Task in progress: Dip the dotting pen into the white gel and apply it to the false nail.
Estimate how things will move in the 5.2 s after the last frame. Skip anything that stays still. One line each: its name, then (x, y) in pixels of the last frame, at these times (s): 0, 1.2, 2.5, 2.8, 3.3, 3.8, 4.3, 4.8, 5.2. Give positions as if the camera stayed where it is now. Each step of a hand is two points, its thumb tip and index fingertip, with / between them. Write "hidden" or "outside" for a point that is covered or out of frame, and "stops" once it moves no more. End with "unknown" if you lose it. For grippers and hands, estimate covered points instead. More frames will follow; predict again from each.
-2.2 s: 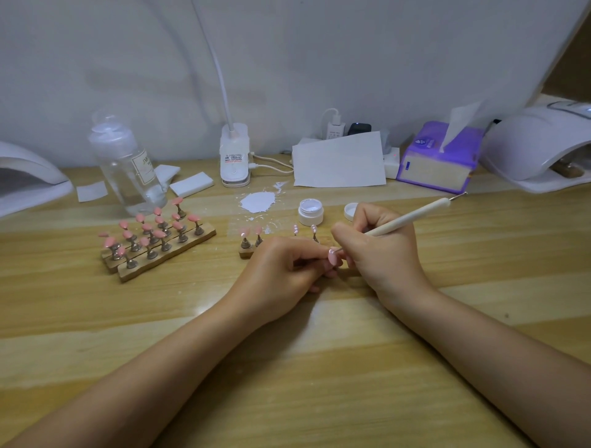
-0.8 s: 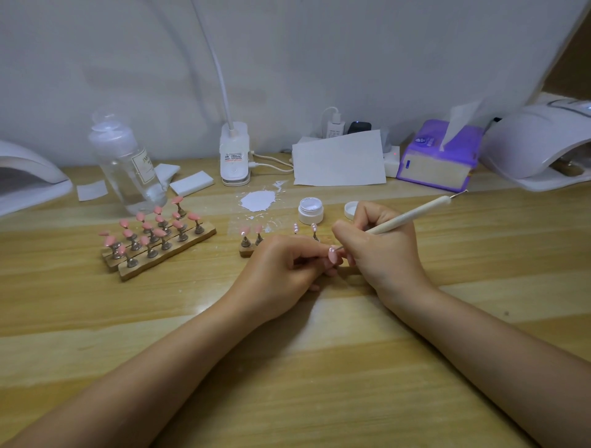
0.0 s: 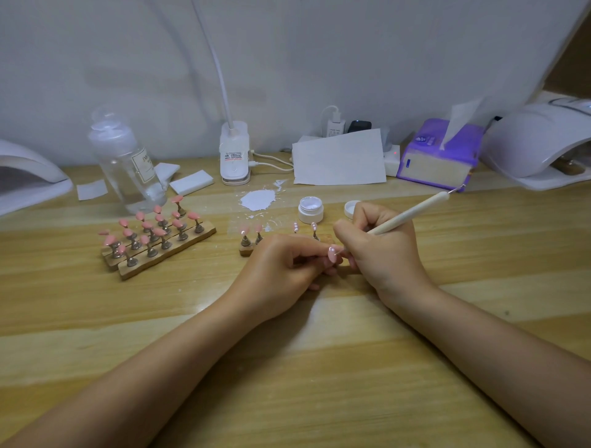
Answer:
white dotting pen: (402, 218) (412, 218) (398, 185) (407, 224) stops
right hand: (332, 227)/(361, 238) (336, 204)/(367, 232) (332, 150)/(346, 189) (324, 217)/(365, 235) (332, 231)/(362, 241) stops

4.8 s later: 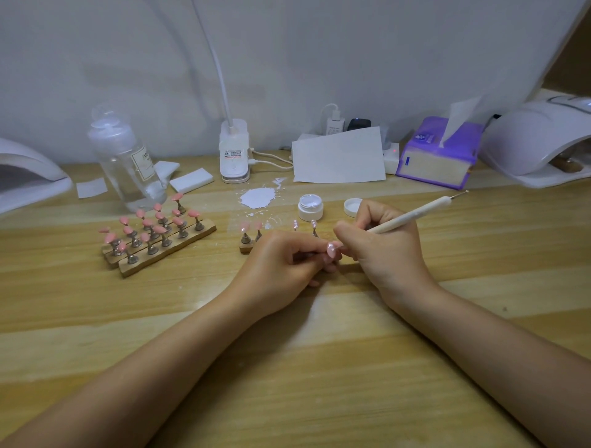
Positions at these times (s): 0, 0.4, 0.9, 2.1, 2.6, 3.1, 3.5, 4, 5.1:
white dotting pen: (404, 219) (403, 219) (409, 220) (334, 163) (347, 157) (411, 227) (404, 222) stops
right hand: (332, 229)/(361, 235) (331, 229)/(358, 236) (335, 217)/(364, 233) (302, 175)/(322, 186) (302, 158)/(328, 176) (326, 209)/(361, 234) (333, 234)/(359, 241) stops

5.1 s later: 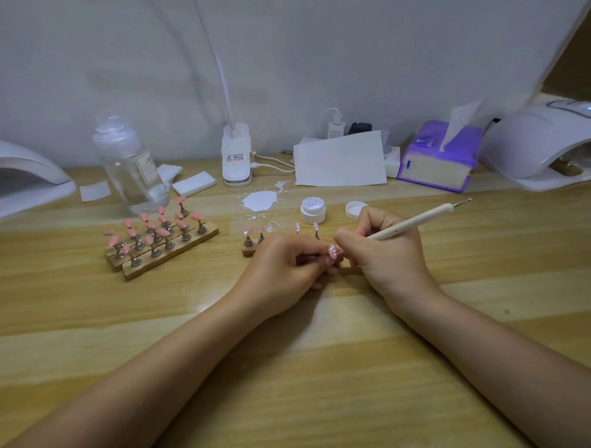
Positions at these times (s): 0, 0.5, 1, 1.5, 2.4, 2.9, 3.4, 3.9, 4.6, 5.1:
white dotting pen: (404, 225) (405, 225) (405, 225) (404, 225) (407, 225) (407, 225) (407, 226) (408, 225) (408, 225) (431, 226)
left hand: (337, 255)/(354, 257) (335, 254)/(352, 257) (336, 255)/(353, 257) (335, 254)/(354, 256) (333, 256)/(354, 258) (331, 258)/(353, 255) (332, 257)/(352, 260) (332, 257)/(351, 262) (329, 257)/(352, 261) (331, 241)/(347, 235)
right hand: (331, 239)/(358, 244) (332, 238)/(361, 244) (332, 238)/(358, 243) (331, 237)/(358, 243) (335, 233)/(358, 240) (336, 236)/(358, 242) (334, 228)/(359, 240) (335, 230)/(360, 240) (338, 232)/(361, 242) (358, 203)/(379, 234)

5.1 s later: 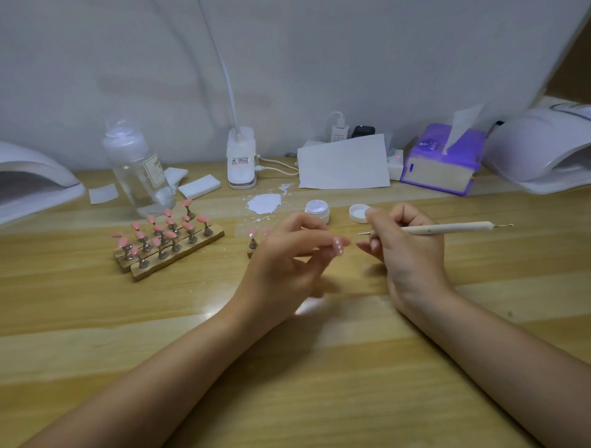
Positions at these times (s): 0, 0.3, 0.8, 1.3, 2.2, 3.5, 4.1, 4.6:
white dotting pen: (434, 229) (430, 229) (424, 227) (423, 227) (431, 226) (347, 183) (411, 222) (403, 224)
pink false nail on metal stand: (337, 247) (282, 209) (288, 232) (284, 229) stops
pink false nail on metal stand: (266, 232) (266, 232) (266, 232) (265, 233) (333, 255) stops
left hand: (335, 244)/(351, 237) (287, 205)/(284, 175) (290, 235)/(295, 202) (271, 236)/(274, 232) (331, 264)/(340, 262) (332, 260)/(341, 263) (337, 263)/(342, 264) (339, 260)/(344, 263)
right hand: (361, 206)/(382, 237) (359, 204)/(379, 235) (353, 209)/(375, 238) (351, 210)/(380, 235) (363, 195)/(385, 225) (303, 177)/(330, 201) (337, 189)/(359, 220) (333, 228)/(362, 237)

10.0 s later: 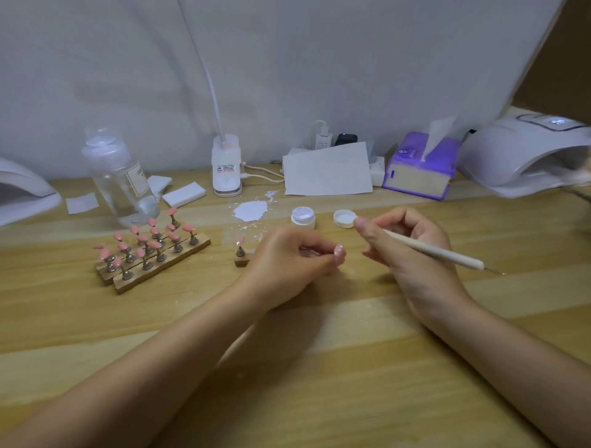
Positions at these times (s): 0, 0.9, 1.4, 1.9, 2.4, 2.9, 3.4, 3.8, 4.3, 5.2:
white dotting pen: (428, 248) (442, 245) (440, 243) (441, 242) (440, 242) (440, 243) (457, 237) (379, 166) (322, 180) (441, 237)
pink false nail on metal stand: (339, 252) (366, 264) (365, 262) (366, 262) (365, 262) (365, 262) (365, 261) stops
left hand: (347, 253)/(348, 260) (371, 268)/(377, 270) (371, 266)/(375, 269) (370, 267)/(377, 269) (370, 266)/(377, 268) (370, 268)/(375, 270) (371, 266)/(376, 270) (373, 263)/(378, 267) (368, 257)/(376, 265) (370, 258)/(377, 268)
right hand: (356, 217)/(376, 227) (368, 248)/(401, 248) (369, 249)/(398, 248) (368, 247)/(398, 247) (368, 246)/(398, 248) (368, 247)/(398, 249) (380, 210)/(411, 237) (331, 151)/(346, 181) (283, 189)/(312, 198) (362, 228)/(403, 242)

